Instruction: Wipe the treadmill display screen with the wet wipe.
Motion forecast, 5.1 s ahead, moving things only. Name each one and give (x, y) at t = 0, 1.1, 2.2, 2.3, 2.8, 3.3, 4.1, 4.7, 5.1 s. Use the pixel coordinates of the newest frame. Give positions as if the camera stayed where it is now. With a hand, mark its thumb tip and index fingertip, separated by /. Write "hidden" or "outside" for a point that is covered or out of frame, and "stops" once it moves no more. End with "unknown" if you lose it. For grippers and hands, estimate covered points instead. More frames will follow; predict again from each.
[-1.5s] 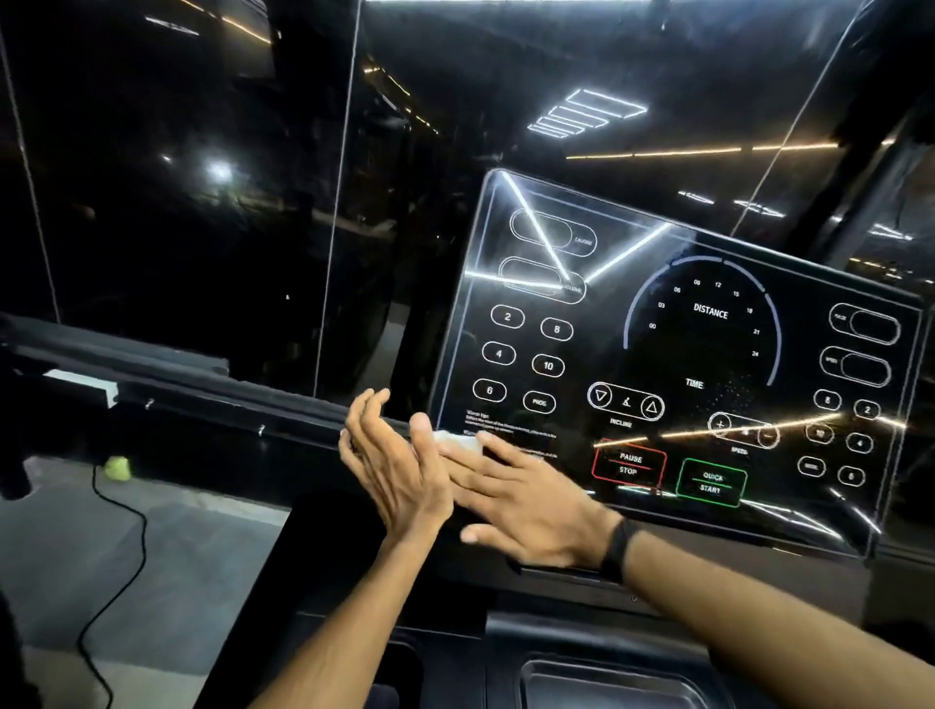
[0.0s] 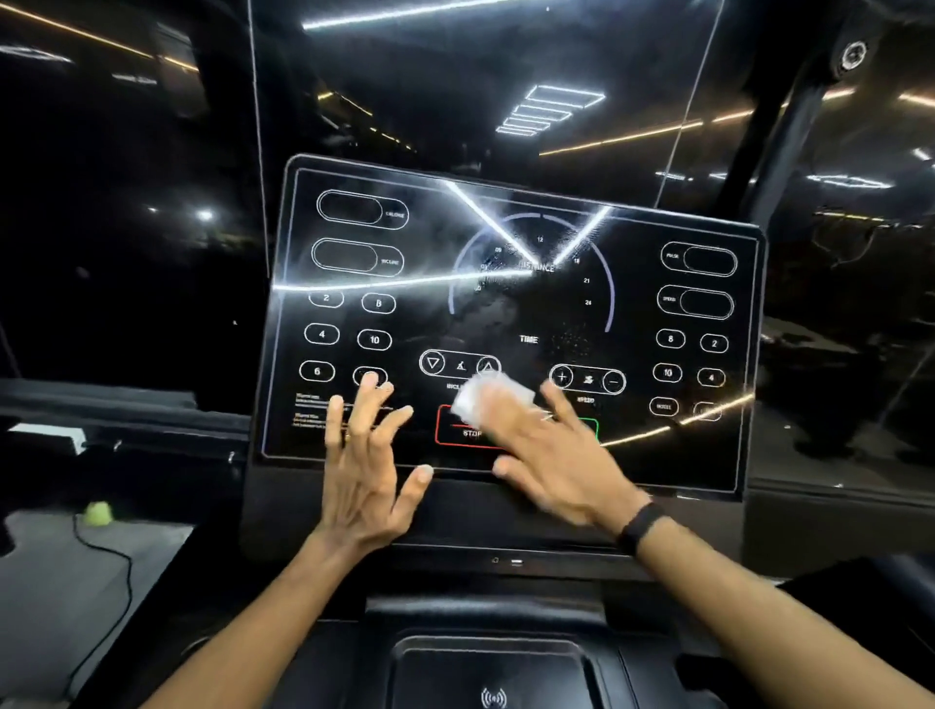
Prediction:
white wet wipe: (491, 399) (581, 468) (670, 390) (658, 453) (652, 468) (686, 483) (723, 438) (764, 243) (757, 234)
left hand: (429, 448)/(404, 401) (479, 492)/(463, 431) (516, 502)/(501, 439) (516, 498)/(499, 434) (610, 508)/(594, 450) (638, 516)/(601, 525) (627, 522)/(601, 532) stops
right hand: (512, 432)/(503, 379) (553, 529)/(576, 468) (620, 434)/(632, 424) (593, 464)/(633, 441) (607, 522)/(642, 470) (651, 534)/(676, 478) (687, 485)/(713, 433) (724, 284)/(749, 244) (709, 262)/(741, 228)

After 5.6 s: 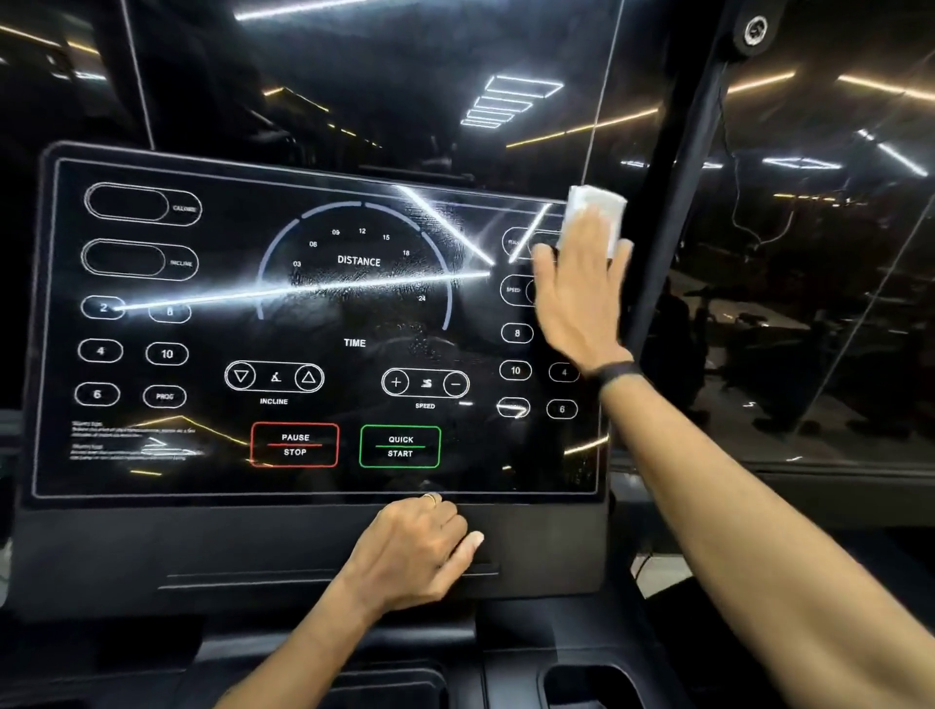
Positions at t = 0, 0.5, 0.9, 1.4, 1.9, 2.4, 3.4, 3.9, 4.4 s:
white wet wipe: (595, 216) (483, 282) (513, 319) (522, 360) (599, 305) (601, 312) (479, 447) (442, 448) (396, 435)
left hand: (475, 527)/(442, 545) (429, 533)/(396, 552) (430, 538)/(396, 555) (433, 541)/(399, 557) (433, 540)/(399, 555) (435, 540)/(399, 555) (369, 502)/(348, 536) (321, 484)/(294, 470) (315, 481)/(283, 464)
right hand: (527, 258)/(565, 220) (466, 350)/(479, 289) (495, 392)/(506, 323) (520, 410)/(535, 346) (561, 354)/(589, 301) (559, 346)/(598, 302) (499, 484)/(481, 418) (482, 493)/(441, 447) (436, 462)/(393, 417)

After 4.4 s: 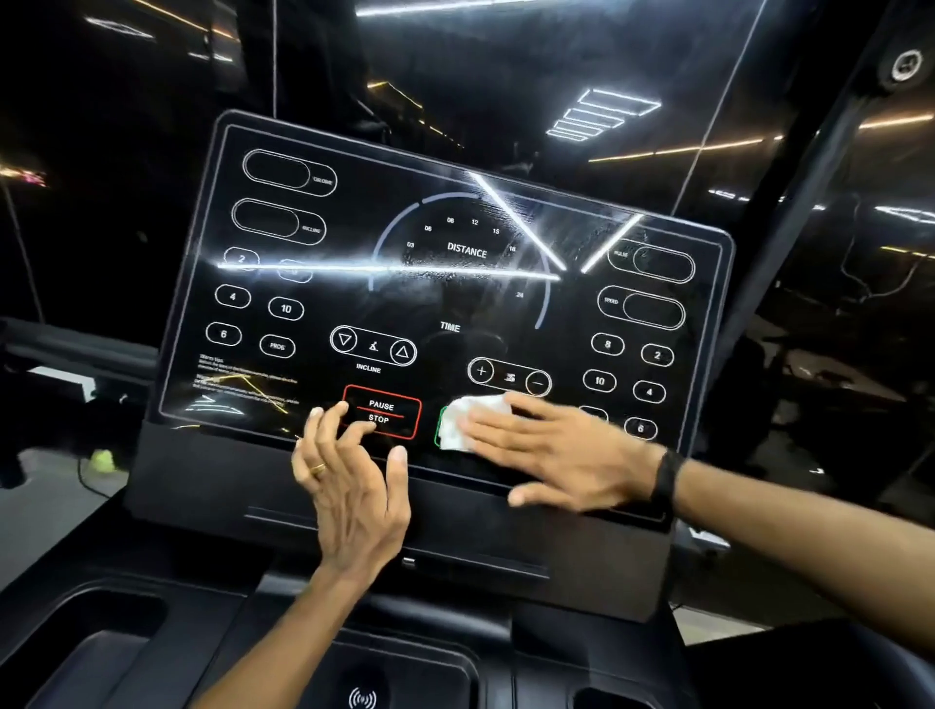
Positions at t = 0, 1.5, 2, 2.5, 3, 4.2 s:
white wet wipe: (473, 422) (438, 168) (456, 183) (515, 286) (549, 274) (421, 332)
left hand: (394, 450)/(367, 428) (338, 425)/(307, 398) (340, 429)/(311, 401) stops
right hand: (508, 455)/(473, 404) (429, 221)/(433, 178) (427, 252)/(437, 209) (493, 335)/(503, 286) (495, 368)/(502, 309) (451, 349)/(429, 306)

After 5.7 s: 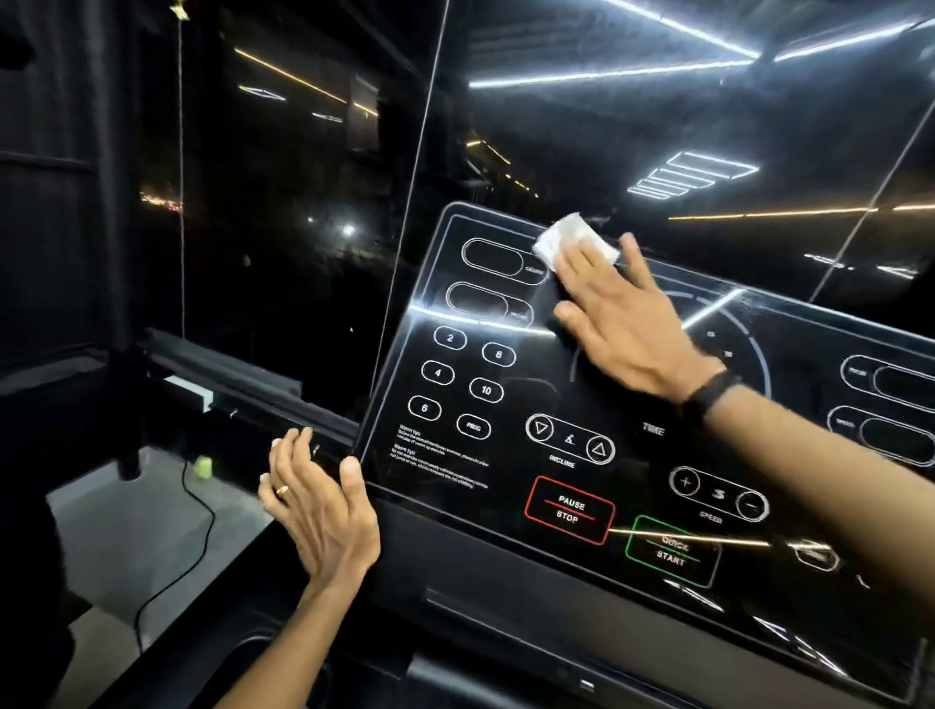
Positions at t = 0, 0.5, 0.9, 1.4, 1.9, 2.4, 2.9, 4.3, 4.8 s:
white wet wipe: (571, 244) (544, 237) (522, 222) (482, 225) (448, 248) (424, 276) (445, 302) (520, 438) (595, 575)
left hand: (344, 459)/(307, 432) (339, 462)/(305, 436) (337, 463)/(305, 438) (334, 465)/(303, 438) (335, 464)/(304, 437) (334, 464)/(305, 438) (338, 465)/(309, 437) (357, 464)/(323, 432) (463, 482)/(437, 427)
right hand: (560, 302)/(554, 253) (516, 342)/(516, 287) (501, 293)/(504, 254) (467, 281)/(478, 247) (430, 356)/(431, 309) (429, 332)/(436, 303) (444, 411)/(440, 354) (540, 542)/(519, 472) (600, 667)/(597, 577)

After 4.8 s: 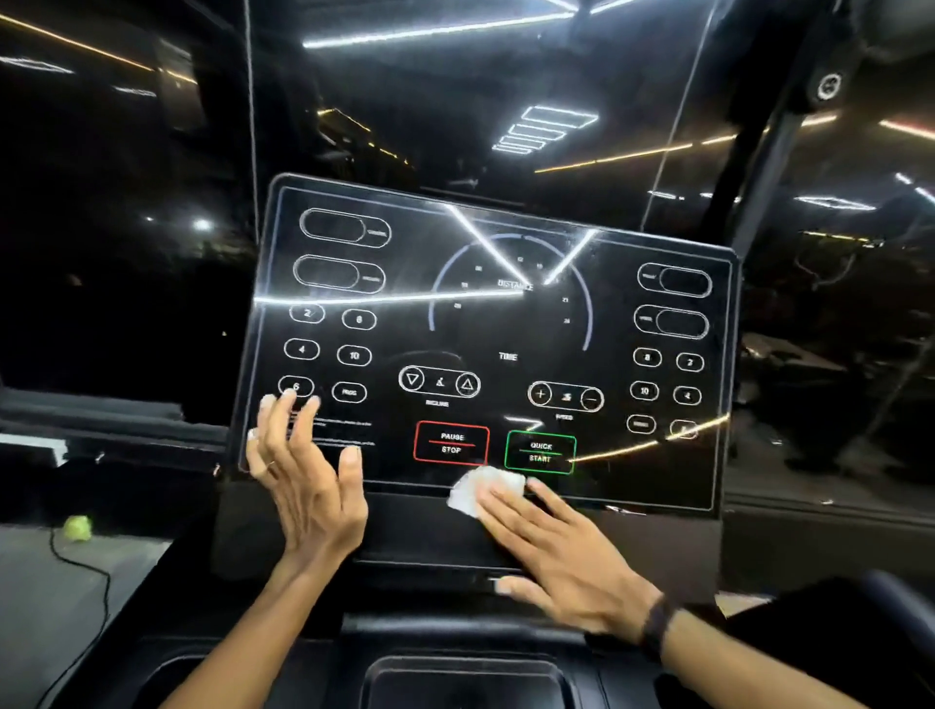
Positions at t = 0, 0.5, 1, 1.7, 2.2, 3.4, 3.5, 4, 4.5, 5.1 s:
white wet wipe: (484, 491) (508, 482) (651, 523) (661, 428) (730, 481) (675, 413) (725, 451) (737, 451) (718, 491) (583, 424)
left hand: (346, 444)/(310, 400) (483, 446)/(454, 400) (528, 465)/(502, 418) (557, 475)/(525, 428) stops
right hand: (498, 561)/(485, 492) (506, 539)/(521, 478) (614, 566)/(643, 516) (638, 475)/(666, 435) (679, 515)/(715, 481) (643, 459)/(665, 417) (656, 496)/(690, 466) (671, 473)/(717, 451) (628, 517)/(674, 480) (569, 464)/(581, 411)

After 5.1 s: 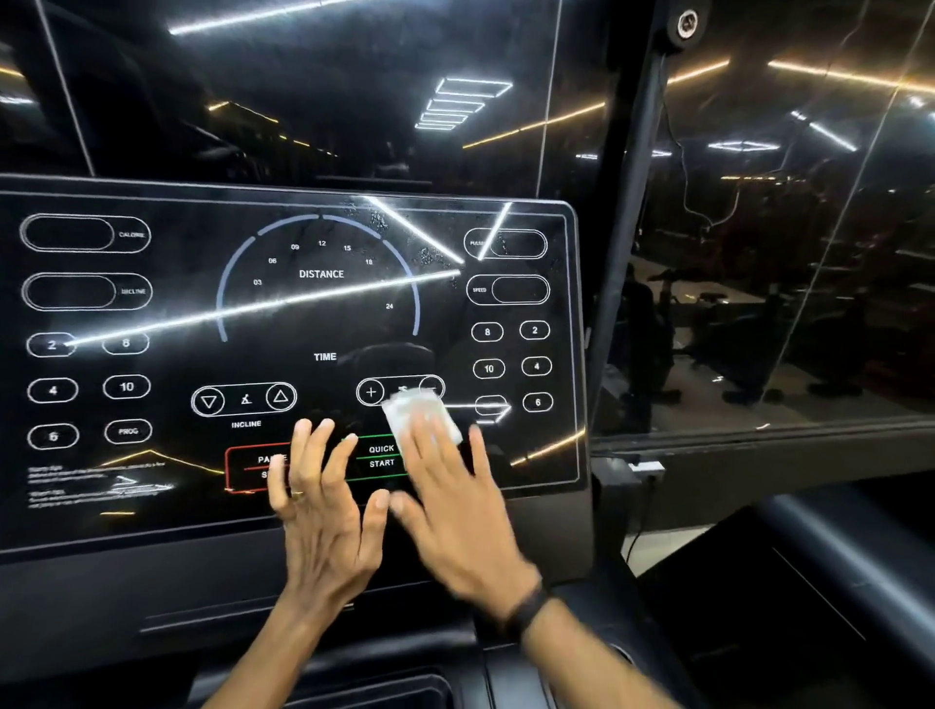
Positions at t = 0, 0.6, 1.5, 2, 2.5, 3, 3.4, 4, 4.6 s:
white wet wipe: (419, 418) (459, 256) (378, 218) (291, 196) (545, 227) (467, 322) (483, 338) (489, 313) (531, 263)
left hand: (376, 478)/(342, 432) (368, 475)/(337, 432) (356, 470)/(328, 432) (356, 467)/(328, 431) (368, 480)/(339, 433) stops
right hand: (405, 466)/(418, 404) (464, 313)/(479, 283) (369, 282)/(375, 246) (261, 279)/(281, 219) (507, 273)/(528, 248) (489, 338)/(472, 298) (483, 321)/(492, 313) (529, 296)/(523, 284) (545, 302)/(527, 279)

